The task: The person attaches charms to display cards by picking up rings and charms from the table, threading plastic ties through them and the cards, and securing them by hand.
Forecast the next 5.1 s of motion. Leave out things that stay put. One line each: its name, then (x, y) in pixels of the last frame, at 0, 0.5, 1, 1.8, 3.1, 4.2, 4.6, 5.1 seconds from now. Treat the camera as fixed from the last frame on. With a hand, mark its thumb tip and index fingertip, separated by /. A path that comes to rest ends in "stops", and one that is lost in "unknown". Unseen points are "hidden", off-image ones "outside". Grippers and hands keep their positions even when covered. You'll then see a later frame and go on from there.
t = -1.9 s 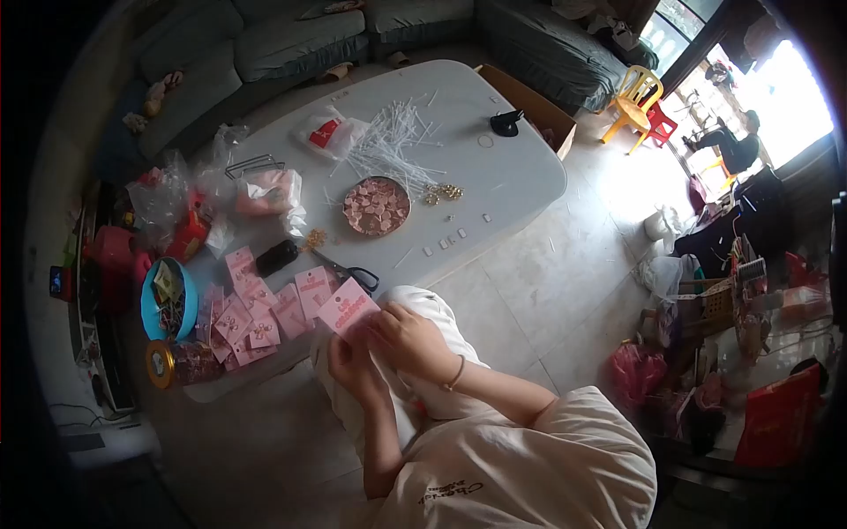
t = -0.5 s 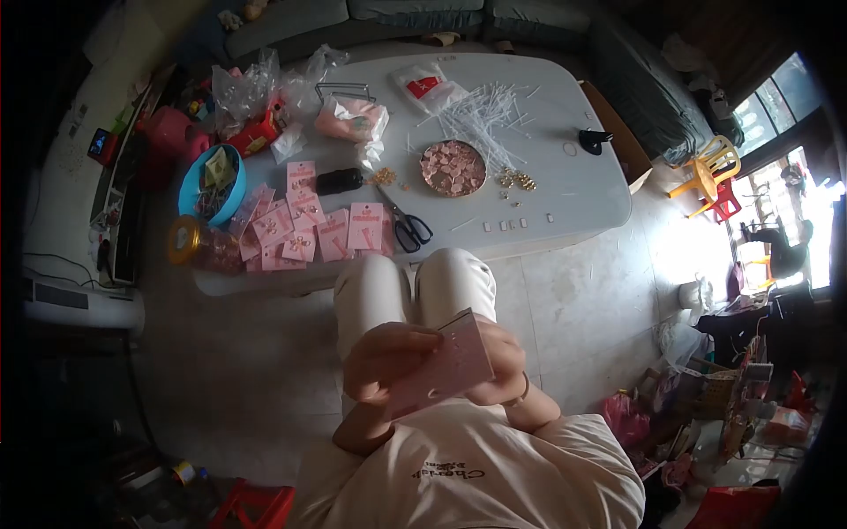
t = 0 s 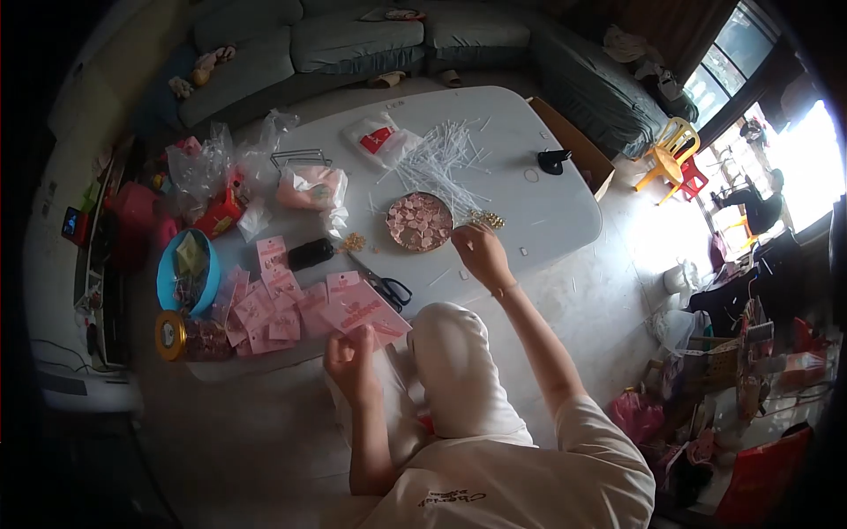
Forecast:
pink display card: (364, 313) (402, 330) (410, 331) (365, 318) (376, 310) (415, 345) (415, 359) (403, 390)
white plastic tie: hidden (419, 375) (432, 382) (403, 355) (419, 377) (439, 379) (454, 409) (441, 430)
small pink charm: hidden hidden (427, 234) (455, 364) (449, 416) (442, 378) (434, 373) (432, 402)
left hand: (372, 332)/(364, 331) (400, 345)/(391, 340) (409, 347)/(400, 342) (368, 337)/(371, 338) (381, 336)/(373, 332) (422, 368)/(402, 357) (423, 381)/(399, 367) (417, 408)/(381, 387)
right hand: (464, 239)/(458, 240) (443, 242)/(443, 244) (420, 253)/(418, 247) (470, 367)/(468, 353) (458, 431)/(465, 429) (458, 391)/(453, 380) (459, 411)/(458, 406) (460, 447)/(457, 444)

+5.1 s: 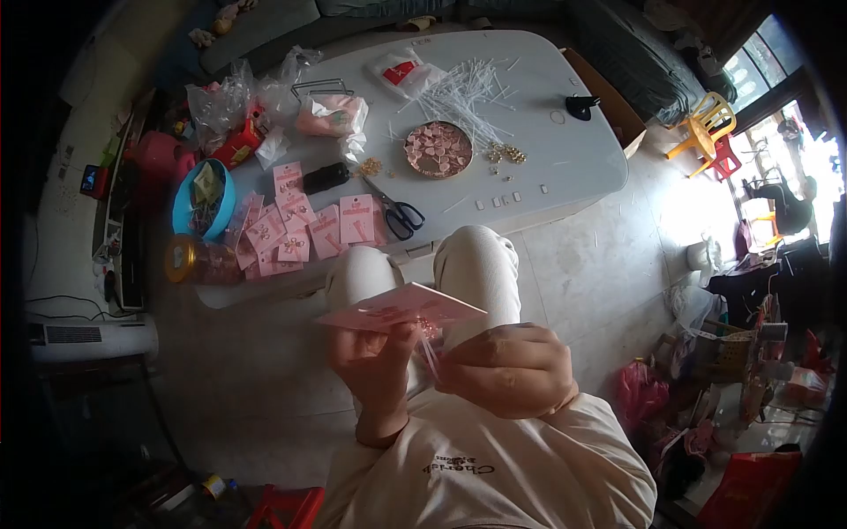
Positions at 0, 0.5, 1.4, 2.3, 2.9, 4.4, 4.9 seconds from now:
pink display card: (400, 309) (394, 310) (398, 321) (391, 317) (406, 398) (426, 347) (399, 348)
white plastic tie: (431, 356) (423, 343) (425, 345) (454, 350) (474, 354) (460, 318) (440, 317)
left hand: (411, 330)/(378, 304) (402, 330)/(372, 304) (408, 331)/(379, 315) (417, 323)/(390, 324) (386, 380)/(404, 368) (421, 353)/(427, 344) (399, 353)/(403, 346)
right hand: (448, 376)/(444, 371) (446, 368)/(435, 362) (443, 370)/(429, 361) (443, 345)/(436, 337) (478, 323)/(476, 326) (492, 179)/(493, 181) (483, 188)/(484, 187)

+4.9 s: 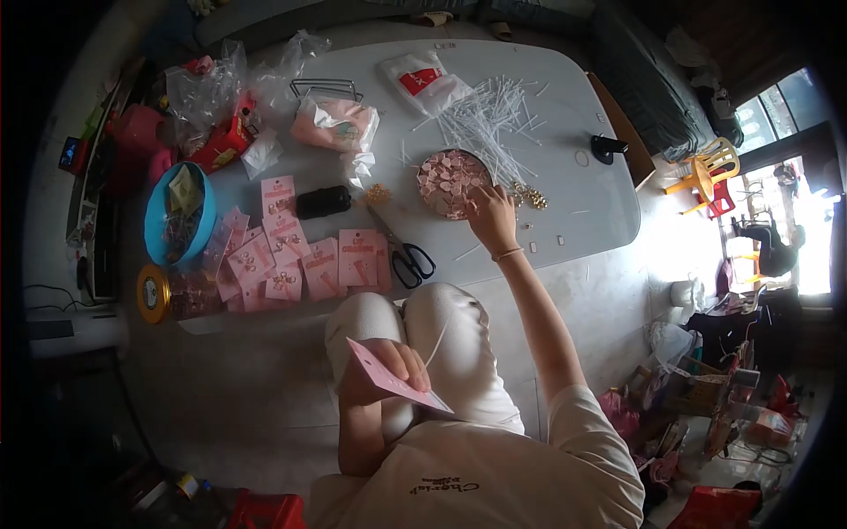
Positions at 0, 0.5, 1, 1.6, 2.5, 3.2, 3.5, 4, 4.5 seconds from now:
pink display card: (394, 378) (393, 373) (395, 371) (404, 361) (376, 372) (395, 413) (384, 411) (391, 425) (403, 364)
white plastic tie: (435, 348) (434, 341) (435, 336) (440, 329) (407, 333) (443, 366) (431, 359) (433, 368) (460, 361)
small pink charm: hidden hidden hidden (442, 194) hidden (446, 318) (441, 320) (427, 392) hidden
left hand: (394, 383)/(398, 376) (393, 383)/(397, 372) (391, 381)/(397, 373) (407, 377)/(406, 362) (390, 389)/(376, 369) (381, 412)/(404, 408) (370, 409)/(391, 404) (385, 414)/(397, 407) (408, 378)/(423, 357)
right hand: (472, 200)/(473, 199) (457, 201)/(460, 200) (444, 190)/(450, 187) (458, 193)/(453, 190) (424, 216)/(427, 219) (464, 326)/(449, 318) (459, 331)/(445, 324) (447, 379)/(441, 373) (432, 375)/(433, 370)

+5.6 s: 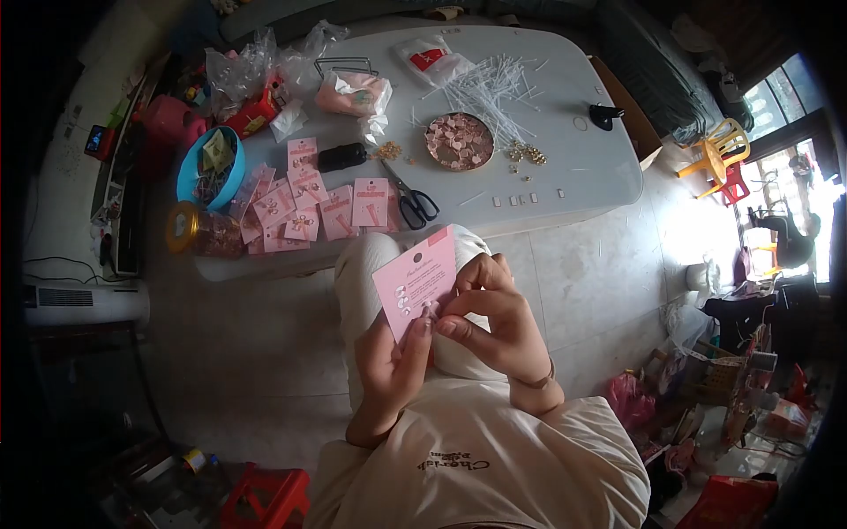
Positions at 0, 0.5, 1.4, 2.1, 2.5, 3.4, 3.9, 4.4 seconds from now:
pink display card: (418, 282) (424, 279) (394, 281) (430, 271) (446, 290) (443, 315) (435, 298) (410, 273)
white plastic tie: (438, 308) (441, 295) (415, 301) hidden hidden hidden (428, 284) (407, 267)
left hand: (423, 328)/(421, 299) (430, 323)/(432, 296) (402, 321)/(400, 296) (425, 315)/(426, 287) (434, 328)/(436, 304) (440, 339)/(443, 323) (433, 313)/(435, 295) (414, 303)/(409, 288)

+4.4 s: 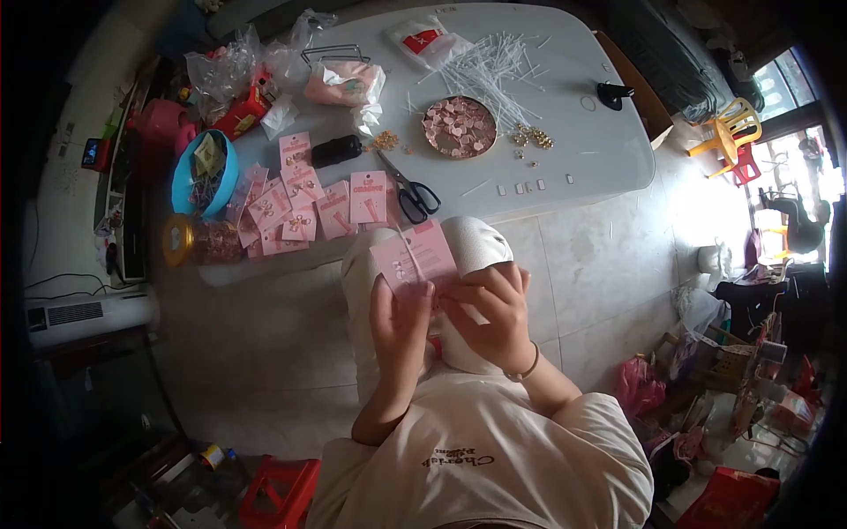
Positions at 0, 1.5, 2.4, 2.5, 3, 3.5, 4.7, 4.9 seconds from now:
pink display card: (416, 263) (439, 243) (383, 262) (381, 263) (379, 244) (389, 221) (435, 265) (434, 265)
white plastic tie: (412, 257) hidden hidden hidden hidden hidden (424, 234) (421, 235)
small pink charm: hidden hidden (393, 282) (390, 283) (387, 263) (394, 245) hidden hidden
left hand: (421, 293)/(416, 278) (412, 268)/(433, 240) (381, 269)/(388, 260) (375, 270)/(383, 262) (373, 247)/(383, 243) (383, 230)/(386, 225) (449, 270)/(441, 273) (444, 271)/(436, 276)
right hand: (457, 300)/(457, 288) (449, 290)/(452, 257) (717, 258)/(679, 128) (749, 285)/(759, 229) (631, 467)/(593, 501) (504, 218)/(484, 226) (469, 324)/(469, 312) (467, 323)/(465, 314)

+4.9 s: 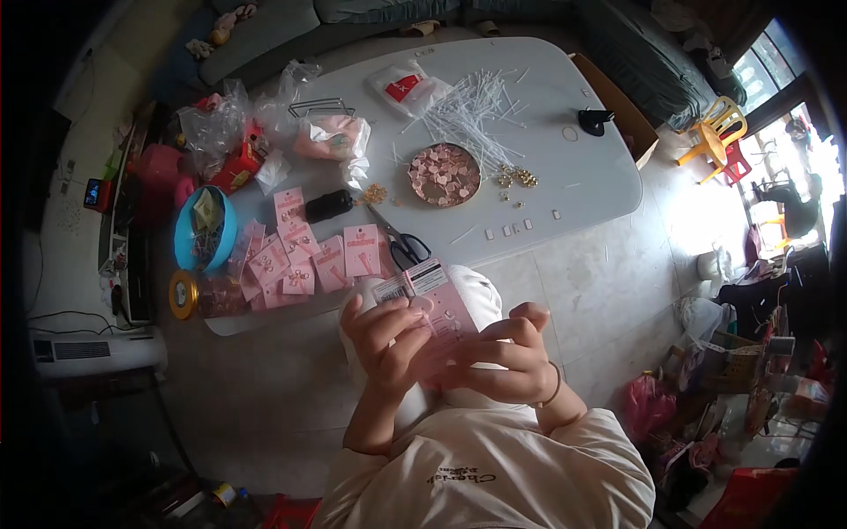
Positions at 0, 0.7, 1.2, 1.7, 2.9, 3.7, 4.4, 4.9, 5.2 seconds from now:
pink display card: (425, 319) (425, 317) (380, 301) (394, 309) (412, 287) (385, 404) (327, 389) (334, 406) (351, 415)
white plastic tie: (412, 291) hidden hidden hidden hidden (411, 360) (357, 343) (380, 360) (407, 367)
small pink charm: hidden hidden (392, 321) (408, 326) (423, 307) hidden hidden hidden hidden
small gold ring: hidden hidden hidden (505, 175) (464, 180) (412, 351) hidden hidden hidden
left hand: (436, 322)/(427, 330) (425, 318)/(421, 310) (380, 307)/(372, 296) (397, 318)/(387, 303) (415, 294)/(410, 288) (384, 401)/(394, 413) (335, 385)/(339, 395) (345, 400)/(346, 420) (372, 408)/(372, 427)
right hand: (458, 372)/(455, 364) (442, 333)/(441, 333) (497, 180)/(497, 183) (505, 175)/(508, 186) (475, 196)/(469, 186) (418, 345)/(407, 343) (438, 507)/outside (432, 519)/outside (435, 409)/(424, 384)

